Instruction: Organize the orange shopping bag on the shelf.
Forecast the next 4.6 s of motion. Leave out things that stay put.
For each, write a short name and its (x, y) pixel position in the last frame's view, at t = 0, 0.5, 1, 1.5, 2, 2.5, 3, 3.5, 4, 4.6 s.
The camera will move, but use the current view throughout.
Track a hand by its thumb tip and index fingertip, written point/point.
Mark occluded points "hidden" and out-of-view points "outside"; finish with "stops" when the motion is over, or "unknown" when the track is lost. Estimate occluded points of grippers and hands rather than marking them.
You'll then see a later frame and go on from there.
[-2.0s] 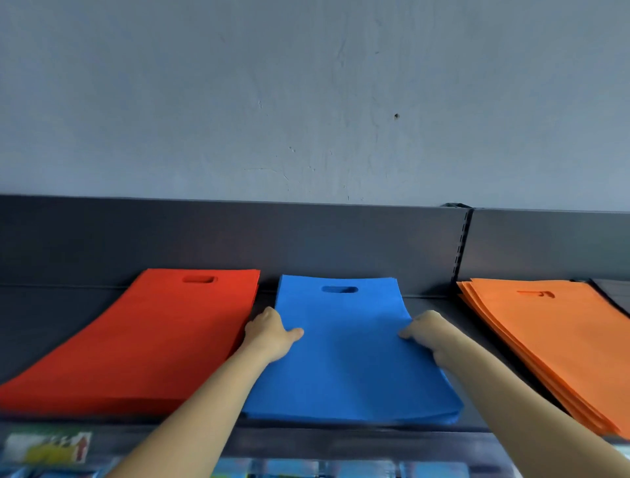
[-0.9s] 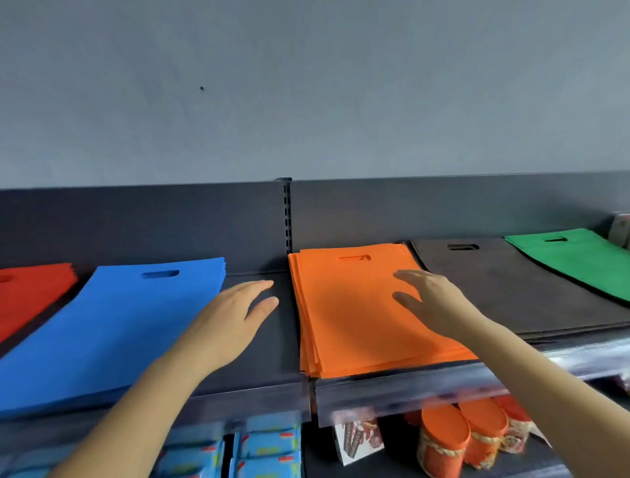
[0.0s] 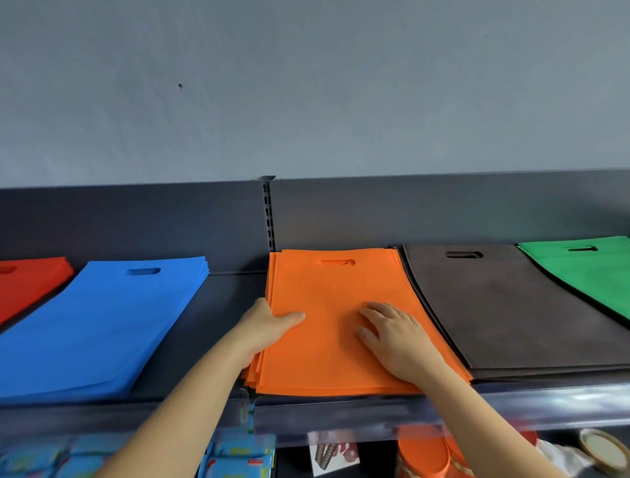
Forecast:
stack of orange shopping bags: (345, 318) (341, 320) (335, 284) (325, 252) (330, 240) (326, 234) (316, 243) (312, 244) (317, 275) (320, 314)
left hand: (310, 311)/(283, 311) (310, 309)/(282, 297) (296, 287)/(276, 249) (274, 270)/(255, 229) (279, 239)/(263, 214) (281, 234)/(260, 206) (277, 226)/(257, 201) (276, 219)/(257, 205) (289, 241)/(277, 247) (320, 318)/(319, 298)
right hand: (355, 323)/(358, 301) (356, 323)/(357, 301) (369, 289)/(406, 264) (387, 244)/(388, 230) (389, 248)/(390, 222) (392, 233)/(391, 220) (381, 231)/(381, 213) (373, 227)/(374, 216) (360, 240)/(375, 237) (373, 283)/(390, 273)

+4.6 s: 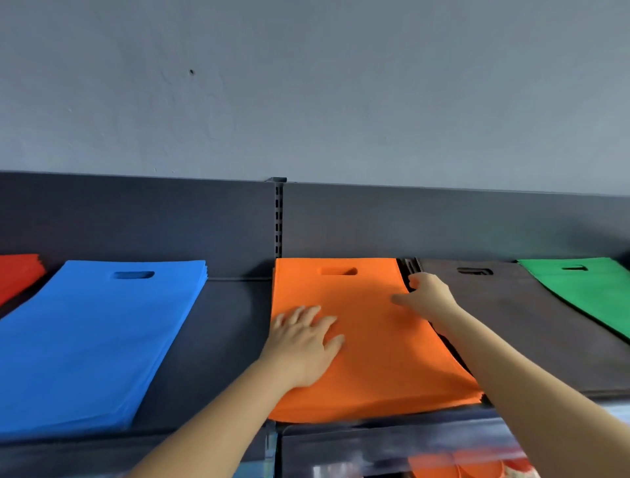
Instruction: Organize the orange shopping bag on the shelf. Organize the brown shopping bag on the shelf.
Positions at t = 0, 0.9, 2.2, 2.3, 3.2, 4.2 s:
stack of orange shopping bags: (356, 333) (471, 333) stops
stack of brown shopping bags: (527, 325) (527, 325) (524, 311) (534, 296) (546, 274) (544, 276)
left hand: (342, 333)/(336, 311) (468, 312)/(442, 286) (511, 310)/(493, 277) (517, 294)/(503, 256) (486, 241)/(468, 244) (496, 252)/(480, 220)
right hand: (392, 297)/(407, 286) (532, 328)/(517, 313) (552, 312)/(553, 291) (567, 296)/(556, 291) (627, 254)/(605, 238) (591, 248)/(579, 231)

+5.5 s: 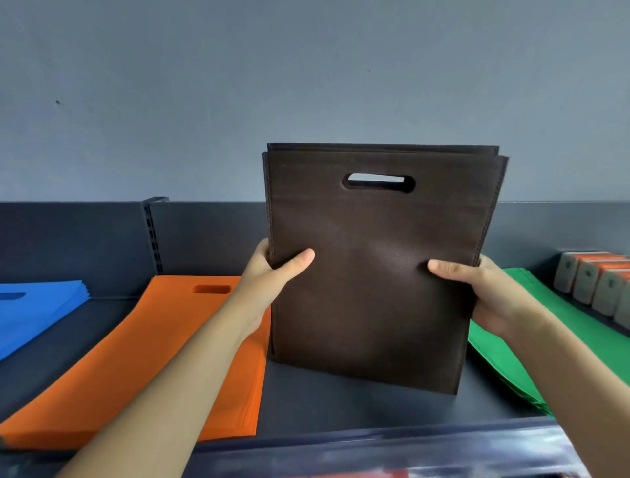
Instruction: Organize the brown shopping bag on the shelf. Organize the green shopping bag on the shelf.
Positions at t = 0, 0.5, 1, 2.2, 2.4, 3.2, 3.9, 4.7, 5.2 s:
stack of brown shopping bags: (374, 266) (376, 268) (362, 347) (346, 337) stops
stack of green shopping bags: (561, 323) (561, 323) (561, 323) (561, 323) outside outside outside outside outside
left hand: (319, 249)/(300, 232) (321, 244)/(312, 238) (307, 301)/(288, 278) (503, 320)/(454, 296) (524, 349)/(483, 317) (529, 314)/(456, 297) (525, 240)/(521, 223) (525, 265)/(506, 254) (536, 257)/(491, 265)
right hand: (430, 274)/(415, 254) (419, 243)/(421, 241) (387, 325)/(415, 320) (610, 322)/outside (600, 319)/(617, 327) outside/(627, 281) outside (628, 290)/(604, 269) (610, 271)/(608, 264)

